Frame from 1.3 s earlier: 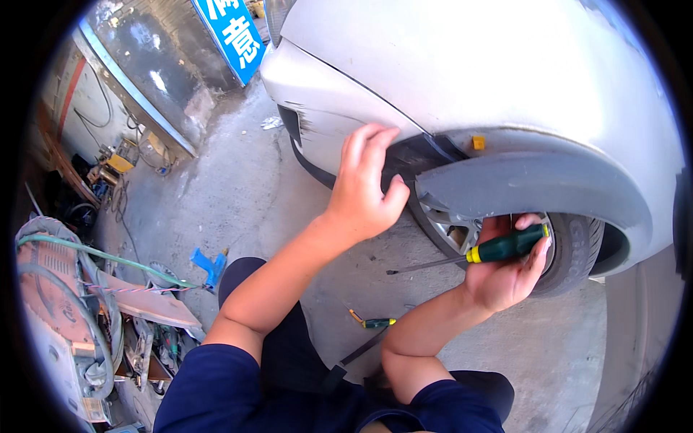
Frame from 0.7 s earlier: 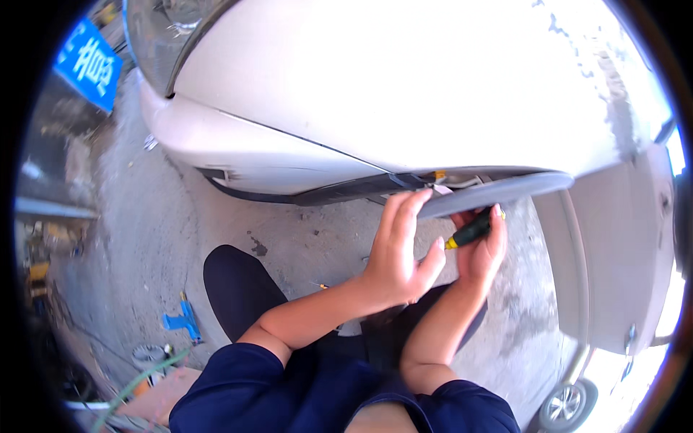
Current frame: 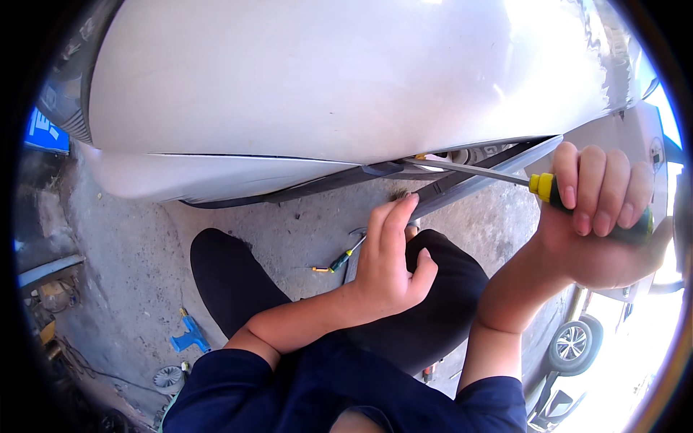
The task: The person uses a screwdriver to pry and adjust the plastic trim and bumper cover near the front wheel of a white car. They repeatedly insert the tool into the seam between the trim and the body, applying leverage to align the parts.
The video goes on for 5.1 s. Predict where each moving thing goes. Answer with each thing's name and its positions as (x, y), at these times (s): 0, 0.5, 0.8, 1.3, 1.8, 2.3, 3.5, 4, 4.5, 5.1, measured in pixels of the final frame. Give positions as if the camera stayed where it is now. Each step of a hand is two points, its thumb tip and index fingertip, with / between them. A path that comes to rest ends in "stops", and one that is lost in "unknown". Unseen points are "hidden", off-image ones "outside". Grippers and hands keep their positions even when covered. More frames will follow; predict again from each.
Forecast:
large green and yellow screwdriver: (539, 185) (510, 164) (501, 190) (500, 218) (496, 225) (504, 186) (497, 180) (481, 175) (513, 168) (513, 194)
gray plastic wheel arch trim: (493, 173) (477, 181) (490, 172) (494, 175) (492, 169) (494, 167) (504, 174) (487, 169) (476, 176) (483, 177)
left hand: (419, 247)/(414, 193) (421, 249)/(418, 195) (422, 249)/(416, 193) (403, 240)/(413, 194) (395, 238)/(398, 197) (390, 232)/(393, 194) (388, 234)/(377, 214) (383, 228)/(368, 208) (379, 234)/(368, 219) (395, 232)/(386, 218)
right hand: (660, 218)/(626, 232) (641, 158)/(605, 196) (639, 228)/(586, 252) (615, 303)/(566, 289) (603, 306)/(552, 300) (635, 228)/(580, 234) (529, 205)/(506, 176) (524, 214)/(513, 169) (552, 191)/(526, 160) (570, 230)/(534, 191)

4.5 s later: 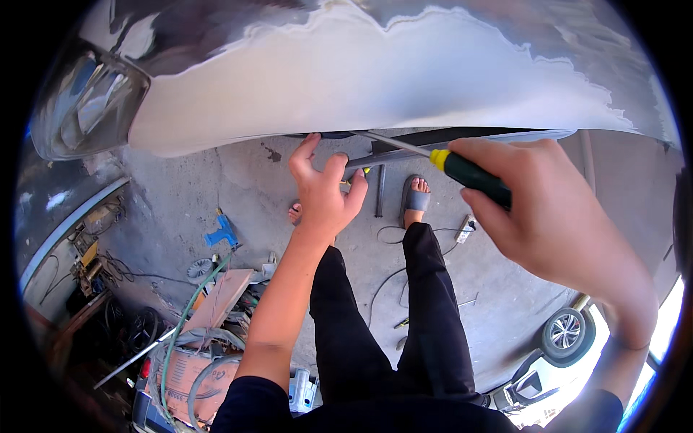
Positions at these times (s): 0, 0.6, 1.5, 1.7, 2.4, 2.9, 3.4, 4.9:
large green and yellow screwdriver: (441, 159) (416, 187) (431, 169) (412, 168) (411, 163) (412, 153) (410, 148) (408, 165)
gray plastic wheel arch trim: (460, 140) (460, 144) (446, 145) (453, 143) (467, 141) (428, 143) (425, 148) (417, 152)
left hand: (356, 173)/(345, 161) (368, 175)/(360, 163) (368, 174)/(357, 161) (366, 171)/(356, 159) (371, 174)/(358, 164) (374, 166)/(361, 158) (374, 174)/(362, 165) (372, 172)/(360, 161)
right hand: (478, 194)/(462, 154) (465, 240)/(443, 190) (467, 203)/(454, 157) (449, 209)/(432, 167) (435, 189)/(431, 166) (444, 185)/(427, 149) (455, 177)/(432, 148) (423, 190)/(424, 156)

